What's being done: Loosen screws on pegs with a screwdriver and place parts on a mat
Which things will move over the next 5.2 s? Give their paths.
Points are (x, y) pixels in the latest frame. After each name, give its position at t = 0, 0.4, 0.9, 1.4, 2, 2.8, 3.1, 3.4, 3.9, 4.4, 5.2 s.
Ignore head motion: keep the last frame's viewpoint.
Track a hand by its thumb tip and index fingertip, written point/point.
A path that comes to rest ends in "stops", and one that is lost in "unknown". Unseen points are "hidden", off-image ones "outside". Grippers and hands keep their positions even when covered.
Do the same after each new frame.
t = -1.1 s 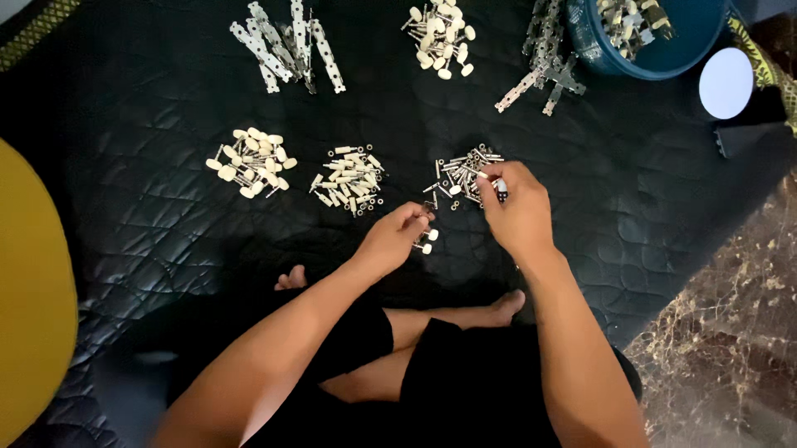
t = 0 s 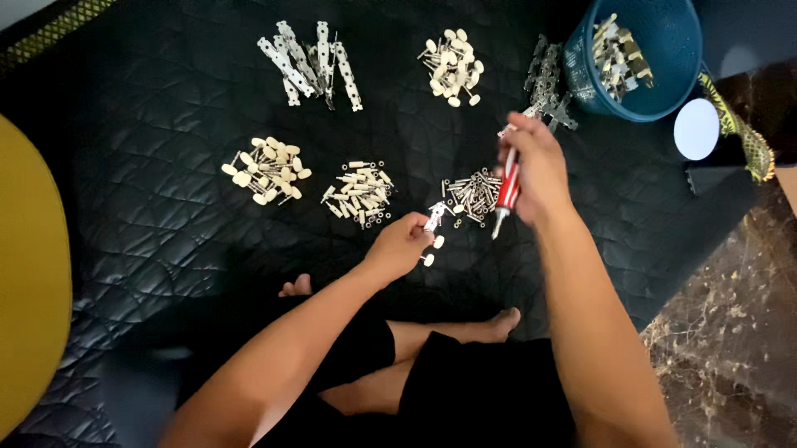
American flag pattern screwdriver: (508, 189) (487, 255) (491, 232) (491, 231) (466, 234) (466, 229) (473, 228) (467, 234) (464, 232) (464, 254) (464, 261)
left hand: (430, 239)/(428, 226) (437, 241)/(438, 219) (439, 230)/(440, 208) (440, 230)/(442, 208) (438, 230)/(435, 207) (444, 243)/(442, 224) (439, 235)/(437, 219) (438, 236)/(437, 218) (434, 238)/(431, 224) stops
right hand: (507, 136)/(509, 120) (514, 244)/(528, 223) (504, 233)/(526, 226) (503, 233)/(527, 226) (460, 248)/(492, 227) (484, 241)/(496, 220) (490, 240)/(501, 223) (471, 252)/(486, 238) (476, 242)/(483, 225) (461, 266)/(466, 251) (463, 278)/(465, 261)

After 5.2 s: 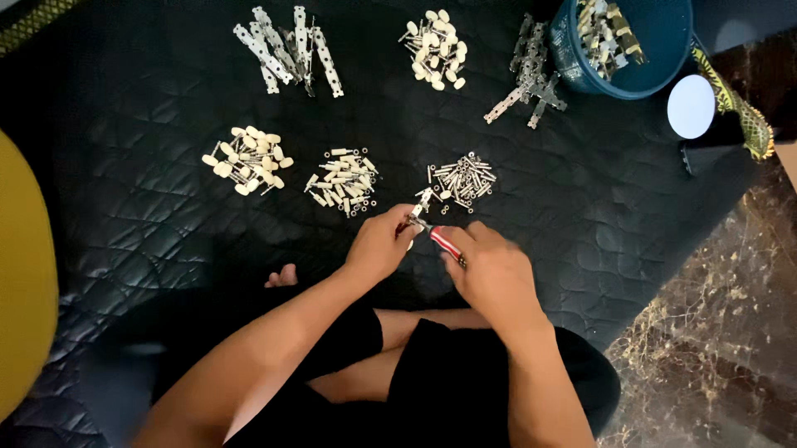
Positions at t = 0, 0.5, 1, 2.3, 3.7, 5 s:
American flag pattern screwdriver: (446, 244) (455, 215) (448, 209) (448, 213) (456, 226) (455, 219)
metal tuning peg assembly with cream knobs: (416, 217) (417, 213) (422, 214) (419, 218) (418, 242) (420, 227)
left hand: (418, 230)/(416, 212) (420, 226)/(417, 210) (424, 225)/(424, 210) (422, 224)/(423, 213) (416, 250)/(418, 240) (412, 236)/(419, 224)
right hand: (445, 261)/(447, 243) (457, 229)/(469, 201) (456, 224)/(476, 191) (477, 220)/(475, 208) (459, 230)/(473, 205) (471, 229)/(470, 201)

